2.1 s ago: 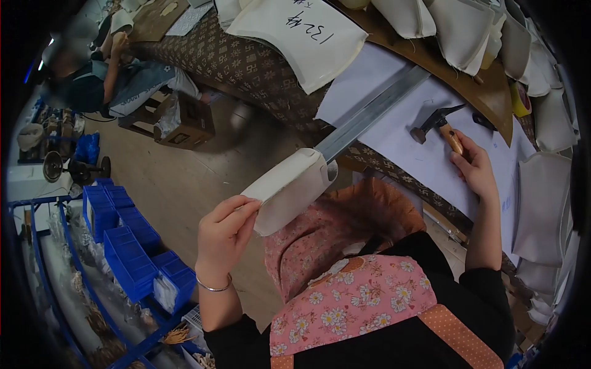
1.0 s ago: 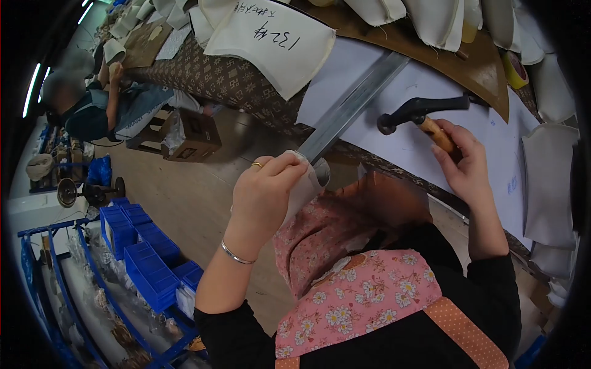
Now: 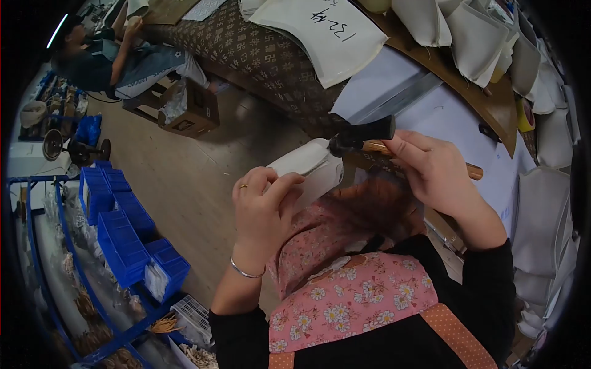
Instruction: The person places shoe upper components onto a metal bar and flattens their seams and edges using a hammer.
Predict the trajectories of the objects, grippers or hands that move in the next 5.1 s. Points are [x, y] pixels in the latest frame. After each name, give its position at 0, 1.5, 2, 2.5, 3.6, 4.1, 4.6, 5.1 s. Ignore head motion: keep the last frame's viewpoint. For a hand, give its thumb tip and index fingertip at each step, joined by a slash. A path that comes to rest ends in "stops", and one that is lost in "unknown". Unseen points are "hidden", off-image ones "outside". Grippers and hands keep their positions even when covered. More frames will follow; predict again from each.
hammer with wooden handle: [374, 144] [336, 154] [321, 166] [297, 176] [259, 211] [314, 170] [405, 144] [469, 132]
white leather upper: [303, 172] [292, 180] [292, 184] [294, 178] [297, 173] [300, 174] [303, 171] [299, 177]
left hand: [291, 194]/[298, 180] [278, 217]/[272, 200] [276, 228]/[268, 201] [280, 225]/[270, 201] [285, 220]/[245, 202] [293, 214]/[278, 195] [284, 209]/[288, 185] [296, 214]/[278, 194]
right hand: [410, 161]/[379, 132] [396, 160]/[353, 139] [375, 166]/[334, 155] [361, 178]/[322, 168] [325, 203]/[268, 190] [370, 183]/[334, 164] [432, 166]/[415, 133] [475, 149]/[477, 130]

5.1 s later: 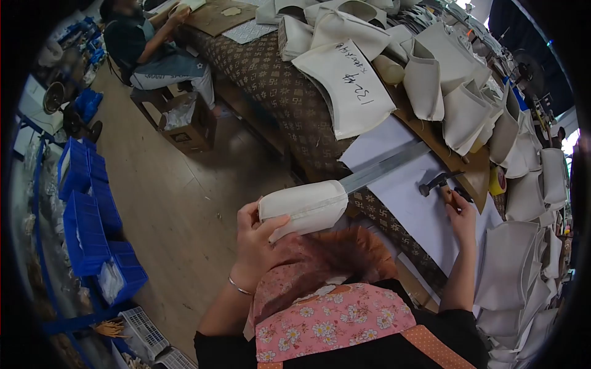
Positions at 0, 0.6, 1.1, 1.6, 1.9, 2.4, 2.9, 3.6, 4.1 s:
white leather upper: [303, 208] [172, 186] [370, 44] stops
white leather upper with handwriting: [351, 88] [351, 88] [353, 89] [365, 133] [301, 221] [253, 298] [307, 213] [307, 202] [311, 210]
glue bottle with orange nozzle: [389, 70] [389, 70] [389, 70] [389, 70] [389, 70] [389, 70] [389, 70] [384, 66] [433, 140]
left hand: [295, 240]/[287, 217] [149, 214]/[127, 199] [343, 102]/[319, 84] [295, 131]/[305, 120] [215, 278]/[214, 259] [246, 286]/[243, 277] [268, 239]/[269, 209] [293, 225]/[299, 204] [285, 222]/[290, 201]
right hand: [449, 206]/[452, 190] [444, 205]/[450, 190] [444, 204]/[452, 191] [441, 205]/[451, 189] [427, 217]/[438, 199] [253, 295]/[239, 276] [321, 219]/[315, 211] [375, 78]/[391, 62] [444, 136]/[441, 135]

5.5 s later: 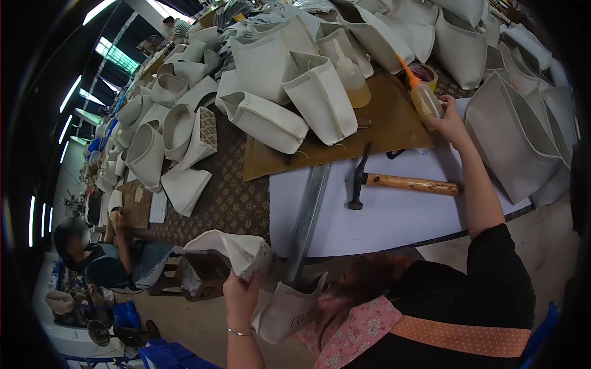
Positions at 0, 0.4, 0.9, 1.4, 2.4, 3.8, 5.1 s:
hammer with wooden handle: [380, 181] [380, 181] [380, 181] [380, 181] [372, 183] [302, 254] [282, 272]
white leather upper: [233, 251] [169, 229] [232, 162] stops
white leather upper with handwriting: [288, 311] [288, 311] [288, 311] [285, 309] [286, 306] [288, 296] [292, 295]
glue bottle with orange nozzle: [425, 101] [439, 100] [437, 100] [438, 106] stops
left hand: [261, 273]/[248, 263] [171, 248]/[163, 240] [255, 333]/[243, 309] [257, 337]/[255, 332] [271, 314]/[268, 307] [284, 310]/[276, 300] [281, 324]/[272, 314]
right hand: [426, 117]/[437, 98] [429, 119]/[439, 97] [425, 118]/[445, 92] [354, 217]/[344, 194] [373, 201]/[366, 191] [318, 262]/[295, 263] [300, 262]/[276, 270]

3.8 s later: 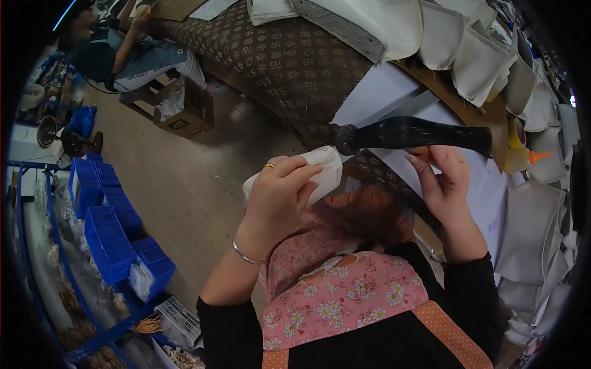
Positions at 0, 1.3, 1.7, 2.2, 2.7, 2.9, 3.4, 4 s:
hammer with wooden handle: [416, 143] [365, 143] [354, 156] [356, 156] [324, 162] [333, 158] [314, 165] [293, 178]
white leather upper with handwriting: [309, 175] [311, 177] [309, 178] [312, 180] [298, 186] [305, 185] [299, 184] [299, 183]
left hand: [312, 187]/[320, 168] [287, 201]/[295, 182] [287, 208]/[281, 191] [289, 207]/[281, 190] [277, 227]/[269, 200] [279, 230]/[270, 200] [275, 225]/[266, 202] [285, 223]/[245, 209]
right hand: [414, 163]/[410, 144] [398, 149]/[373, 134] [391, 161]/[362, 151] [373, 168]/[344, 157] [358, 162]/[336, 160] [358, 172]/[323, 157] [349, 171]/[320, 163] [323, 175]/[305, 177]

